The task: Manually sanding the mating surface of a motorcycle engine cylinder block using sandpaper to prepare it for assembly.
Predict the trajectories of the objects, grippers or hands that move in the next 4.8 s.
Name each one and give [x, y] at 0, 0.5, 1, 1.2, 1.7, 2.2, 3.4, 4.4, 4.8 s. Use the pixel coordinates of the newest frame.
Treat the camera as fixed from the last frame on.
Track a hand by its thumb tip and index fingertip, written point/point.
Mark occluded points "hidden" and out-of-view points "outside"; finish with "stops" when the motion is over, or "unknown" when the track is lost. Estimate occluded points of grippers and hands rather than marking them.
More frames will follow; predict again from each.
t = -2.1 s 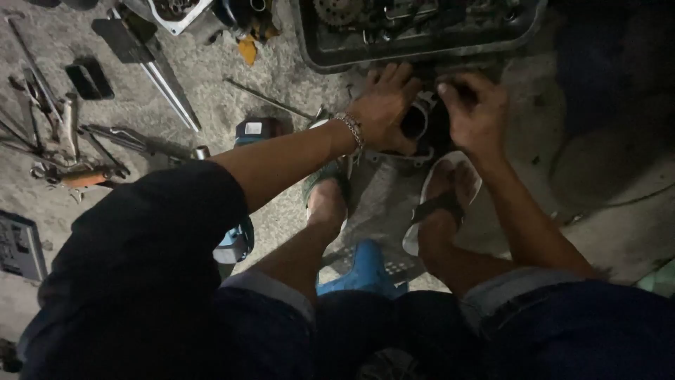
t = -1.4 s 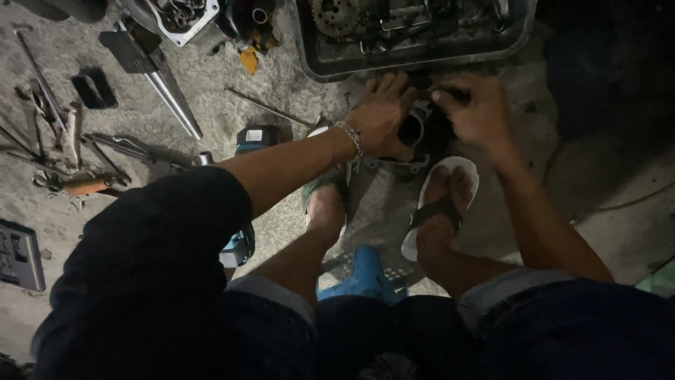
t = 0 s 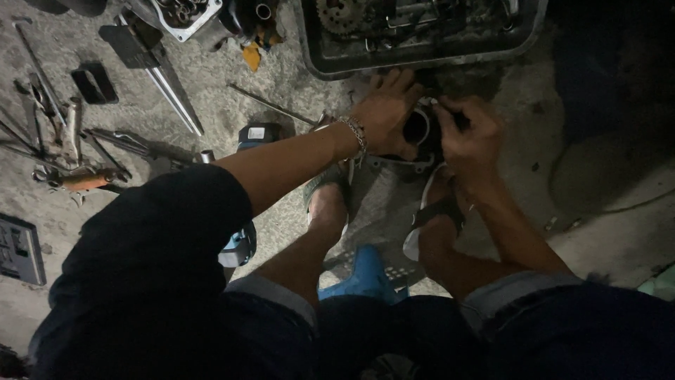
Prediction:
metal engine cylinder block: [410, 131] [427, 124] [430, 128] [438, 128] [428, 126] [431, 124] [425, 125] [420, 125] [418, 123]
small dark folded sandpaper: [449, 112] [462, 106] [465, 106] [470, 105] [537, 77] [478, 104] [460, 105] [458, 118] [451, 109]
left hand: [413, 160]/[422, 91] [445, 144]/[433, 89] [450, 144]/[432, 91] [452, 140]/[438, 90] [436, 149]/[430, 86] [444, 148]/[431, 85] [438, 143]/[428, 78] [435, 147]/[436, 67] [432, 149]/[440, 69]
right hand: [438, 107]/[442, 104] [453, 93]/[455, 97] [459, 96]/[462, 109] [465, 97]/[461, 99] [517, 62]/[529, 55] [464, 93]/[474, 86] [451, 96]/[448, 94] [452, 119]/[453, 107] [450, 118]/[446, 105]

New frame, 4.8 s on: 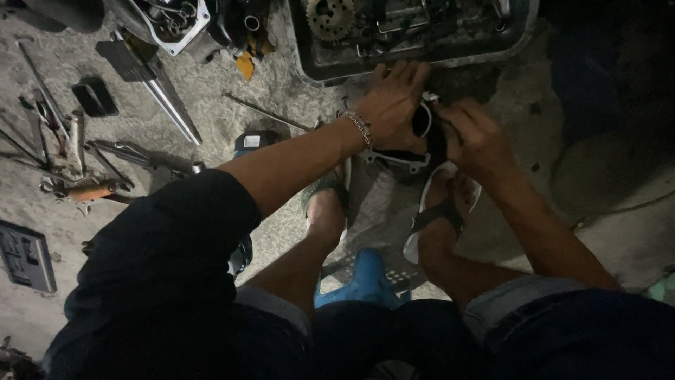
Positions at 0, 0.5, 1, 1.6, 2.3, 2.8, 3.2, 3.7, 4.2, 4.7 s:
metal engine cylinder block: [411, 128] [412, 125] [412, 127] [420, 125] [411, 131] [408, 132] [400, 148] [403, 162] [400, 152] [410, 167]
small dark folded sandpaper: [443, 114] [446, 97] [452, 95] [482, 71] [537, 37] [546, 52] [439, 115] [406, 94] [429, 89] hidden
left hand: [427, 153]/[431, 73] [426, 151]/[431, 73] [427, 150]/[432, 67] [441, 127]/[426, 81] [442, 98]/[436, 88] outside [416, 125]/[383, 120] [408, 206]/[423, 158] [445, 160]/[437, 135] [405, 138]/[407, 131]
right hand: [442, 123]/[437, 110] [447, 110]/[441, 98] [446, 115]/[438, 99] [457, 67]/[455, 63] [513, 32]/[513, 23] [522, 51]/[523, 38] [442, 124]/[423, 105] [399, 96]/[410, 87] [429, 107]/[442, 87] [567, 88]/[566, 66]

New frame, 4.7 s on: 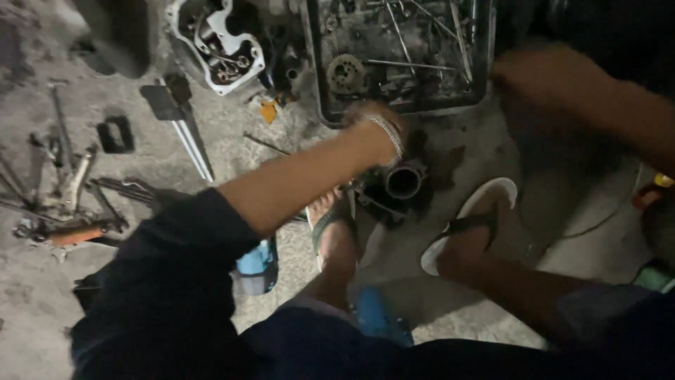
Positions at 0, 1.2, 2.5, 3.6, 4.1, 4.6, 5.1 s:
metal engine cylinder block: [399, 184] [399, 184] [415, 189] stops
small dark folded sandpaper: hidden [488, 173] [444, 181] [442, 175] [443, 178] [440, 172] [448, 178]
left hand: [391, 151]/[393, 148] [464, 63]/[460, 56] [442, 174]/[427, 158] [432, 168]/[425, 165] [432, 174]/[425, 168] [431, 168]/[425, 167] [430, 168]/[423, 166]
right hand: [509, 98]/[505, 84] [475, 166]/[486, 159] [441, 178]/[443, 170] stops

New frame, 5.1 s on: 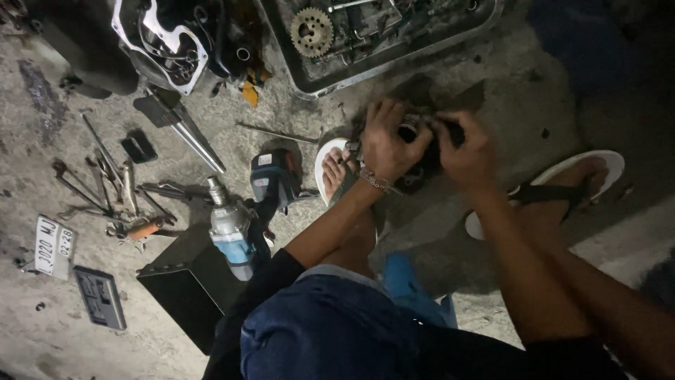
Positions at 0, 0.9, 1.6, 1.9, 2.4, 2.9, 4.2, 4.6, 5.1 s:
small dark folded sandpaper: [447, 128] [434, 119] [433, 117] [433, 118] [448, 128] [438, 121] [445, 130] [443, 125] [442, 122]

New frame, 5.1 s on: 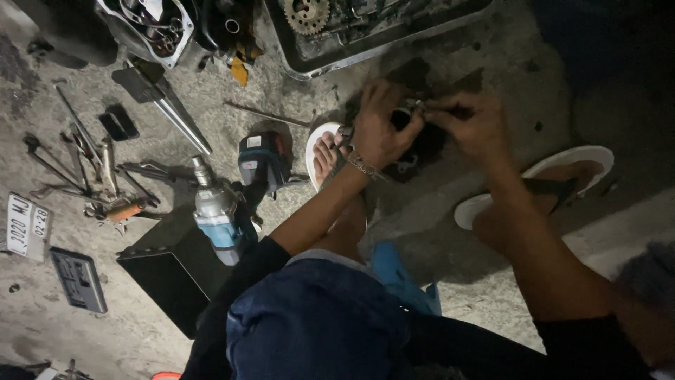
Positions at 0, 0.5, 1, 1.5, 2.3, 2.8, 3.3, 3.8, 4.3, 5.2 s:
small dark folded sandpaper: [439, 109] [440, 108] [438, 102] [478, 71] [438, 115] [432, 116] [437, 119] [430, 119] [436, 117] [466, 120]
left hand: [421, 105]/[413, 95] [424, 112]/[398, 94] [422, 109]/[399, 94] [425, 111]/[393, 69] [415, 109]/[402, 73] [413, 114]/[400, 73] [417, 111]/[391, 67] [417, 110]/[390, 69] [420, 113]/[397, 66] [416, 110]/[386, 64]
right hand: [425, 111]/[432, 107] [425, 118]/[431, 108] [427, 115]/[430, 106] [459, 74]/[472, 64] [429, 106]/[435, 103] [419, 107]/[422, 102] [423, 108]/[434, 100] [414, 109]/[423, 100] [422, 111]/[423, 106] [451, 103]/[452, 98]

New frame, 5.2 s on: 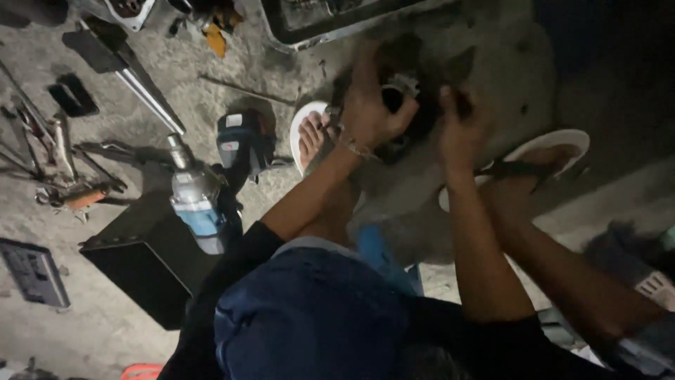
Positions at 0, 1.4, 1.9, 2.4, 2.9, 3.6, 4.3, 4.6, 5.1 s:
small dark folded sandpaper: [461, 103] [436, 106] [438, 105] [434, 106] [456, 92] [443, 117] [438, 105] stops
left hand: [411, 91]/[382, 40] [430, 111]/[403, 79] [425, 112]/[408, 71] [424, 114]/[408, 71] [431, 103]/[407, 77] [427, 102]/[404, 80] [425, 106]/[409, 73] [430, 103]/[411, 73] [430, 104]/[414, 72]
right hand: [447, 85]/[447, 79] [432, 103]/[434, 97] [434, 112]/[434, 107] [436, 108]/[433, 104] [448, 93]/[451, 96] [432, 105]/[434, 104] [427, 95]/[432, 88] stops

